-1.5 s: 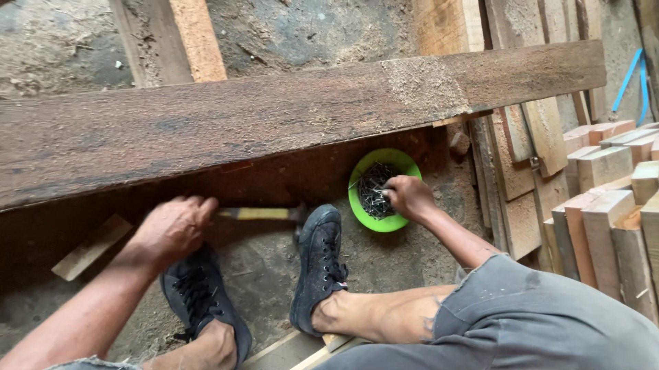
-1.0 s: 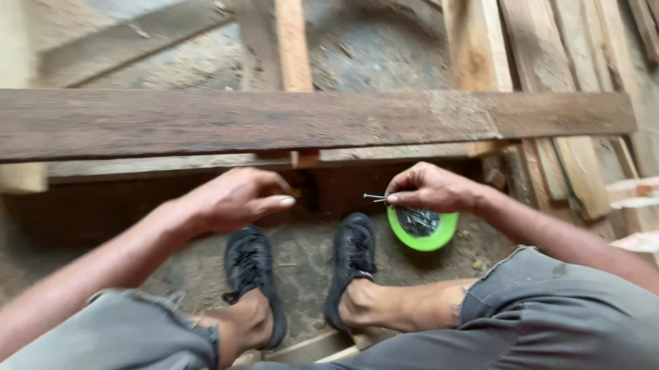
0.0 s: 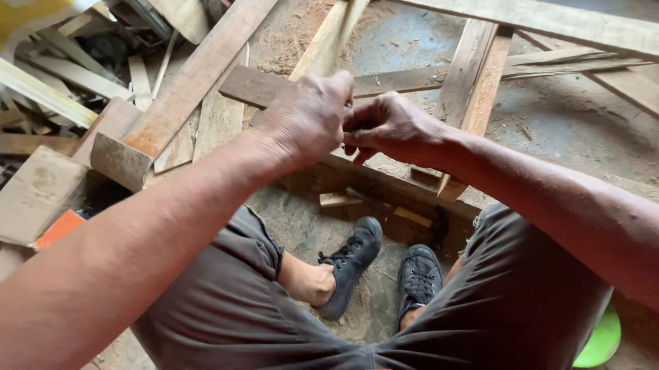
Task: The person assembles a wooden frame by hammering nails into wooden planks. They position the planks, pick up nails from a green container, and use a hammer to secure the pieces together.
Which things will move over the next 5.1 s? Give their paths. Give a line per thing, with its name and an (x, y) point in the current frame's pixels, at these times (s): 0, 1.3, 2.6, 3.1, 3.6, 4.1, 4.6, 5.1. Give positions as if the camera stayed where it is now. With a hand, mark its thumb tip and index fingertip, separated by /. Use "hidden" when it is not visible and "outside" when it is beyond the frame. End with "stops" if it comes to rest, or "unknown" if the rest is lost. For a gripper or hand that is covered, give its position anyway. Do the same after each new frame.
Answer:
bunch of steel nails: (347, 107) hidden hidden outside (541, 273) (538, 271) (536, 271) (537, 257)
left hand: (339, 107)/(344, 110) (360, 130)/(357, 135) (550, 113)/(550, 125) outside (538, 275)/(532, 275) (535, 272)/(536, 274) (531, 274)/(532, 277) (533, 257)/(536, 262)
right hand: (338, 141)/(329, 137) (354, 110)/(359, 107) (567, 110)/(576, 137) outside (556, 290)/(558, 284) (553, 285)/(548, 281) (562, 280)/(565, 280) (545, 284)/(551, 285)

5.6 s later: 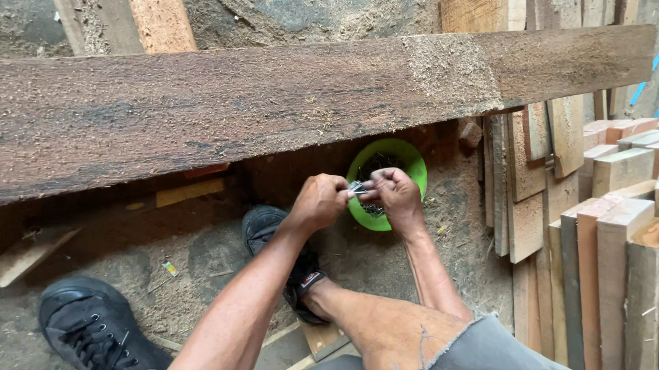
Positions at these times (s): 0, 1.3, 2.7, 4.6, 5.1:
claw hammer with yellow and black handle: (163, 197) (163, 197) (150, 188) hidden hidden
long dark brown wooden plank: (191, 109) (191, 109) (191, 109) (191, 109) (147, 87)
bunch of steel nails: (357, 189) (341, 199) (350, 206) outside hidden
left hand: (351, 191)/(354, 194) (336, 207)/(342, 207) (198, 209)/(182, 192) unknown
right hand: (374, 174)/(375, 176) (336, 224)/(337, 213) (351, 195)/(349, 195) outside (141, 77)/(162, 45)

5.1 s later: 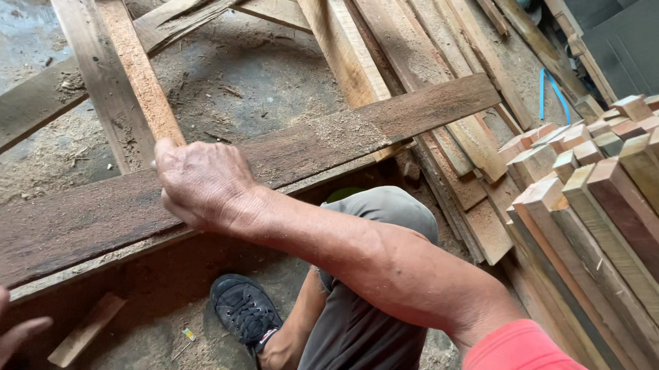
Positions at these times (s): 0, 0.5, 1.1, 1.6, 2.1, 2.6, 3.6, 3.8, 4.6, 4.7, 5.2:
long dark brown wooden plank: (170, 200) (163, 207) (164, 210) (183, 212) (193, 208) (196, 207) (175, 213) (175, 213) (182, 209) (185, 208) (123, 216)
bunch of steel nails: hidden hidden (39, 176) (68, 177) (59, 184) (56, 182) (36, 188) (40, 187) (51, 182) (52, 182) outside
right hand: (172, 184)/(180, 170) (144, 184)/(90, 159) (27, 173)/(53, 176) (56, 182)/(88, 177) (49, 192)/(82, 186) (46, 190)/(79, 187) (23, 193)/(57, 194) (30, 192)/(62, 191) (40, 187)/(72, 186) (39, 186)/(70, 186) outside

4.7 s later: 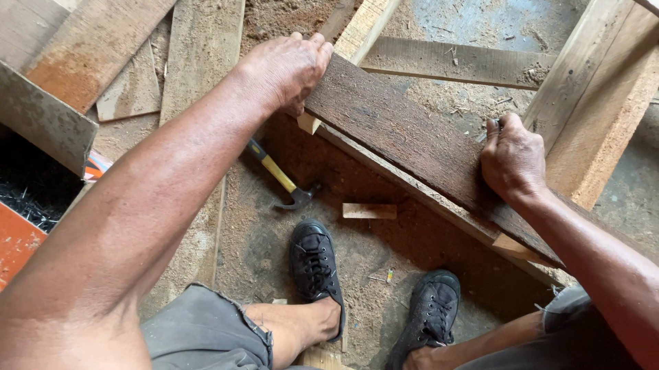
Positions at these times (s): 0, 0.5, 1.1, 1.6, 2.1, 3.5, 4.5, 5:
claw hammer with yellow and black handle: (268, 162) (268, 162) (262, 159) (252, 203) (304, 183) (254, 105) (243, 228) (222, 159)
long dark brown wooden plank: (571, 232) (524, 191) stops
bunch of steel nails: (497, 123) (409, 52) (348, 61) (348, 58) (350, 59) (349, 60) (342, 77) (342, 86)
left hand: (293, 117)/(326, 47) (292, 116)/(319, 60) (255, 161)/(260, 153) (254, 221)/(248, 220) (323, 196)/(310, 193) (249, 124)/(240, 108) (251, 251)/(234, 238) (235, 171)/(239, 163)
right hand: (491, 120)/(496, 134) (388, 37)/(386, 58) (329, 52)/(326, 65) (326, 49)/(323, 62) (329, 51)/(324, 61) (331, 54)/(333, 69) (314, 74)/(316, 74) (312, 83)/(309, 78)

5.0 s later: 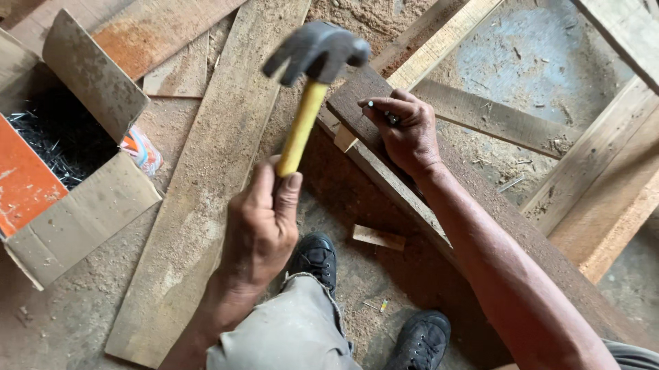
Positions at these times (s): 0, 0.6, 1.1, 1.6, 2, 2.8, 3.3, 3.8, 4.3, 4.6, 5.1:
claw hammer with yellow and black handle: (288, 164) (305, 165) (296, 157) (307, 142) (291, 124) (320, 138) (309, 164) (307, 158) (311, 172) stops
bunch of steel nails: (392, 119) (387, 119) (397, 111) (424, 97) hidden hidden hidden hidden (420, 115) (418, 112) (426, 98)
left hand: (291, 177)/(291, 170) (315, 182)/(302, 179) (305, 171)/(292, 161) (312, 166)/(295, 155) (296, 148)/(276, 145) (328, 158)/(306, 157) (310, 180)/(296, 192) (310, 174)/(292, 181) (318, 187)/(301, 193) stops
right hand: (365, 110)/(363, 105) (363, 112)/(364, 115) (362, 112)/(364, 98) (406, 92)/(401, 96) (409, 90)/(405, 97) (413, 87)/(411, 97) (416, 87)/(417, 97) (416, 83)/(419, 91) (420, 92)/(409, 92) (418, 95)/(411, 93) (433, 78)/(424, 75)

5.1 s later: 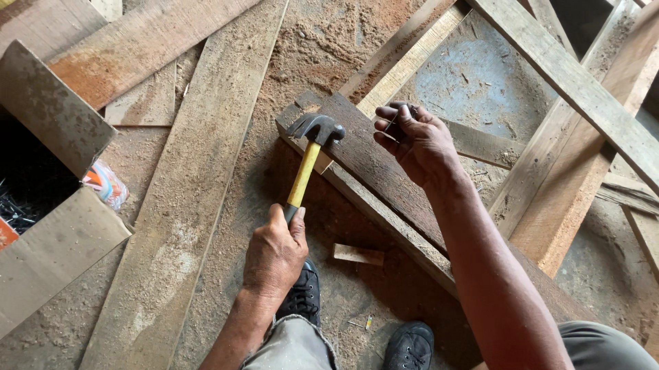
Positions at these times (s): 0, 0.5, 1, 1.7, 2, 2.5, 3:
claw hammer with yellow and black handle: (295, 201) (293, 202) (293, 200) (285, 180) (324, 117) (360, 100) (360, 111)
bunch of steel nails: (396, 125) (395, 109) (389, 122) (379, 128) stops
left hand: (299, 212)/(289, 221) (301, 212)/(289, 224) (302, 210)/(288, 222) (287, 212)/(284, 213) (319, 163)/(296, 172) (343, 148)/(325, 140) (337, 159)/(322, 115)
right hand: (401, 107)/(393, 105) (381, 100)/(378, 110) (370, 109)/(368, 114) (362, 111)/(361, 118) (361, 113)/(360, 121) (359, 110)/(358, 117) (366, 112)/(363, 105)

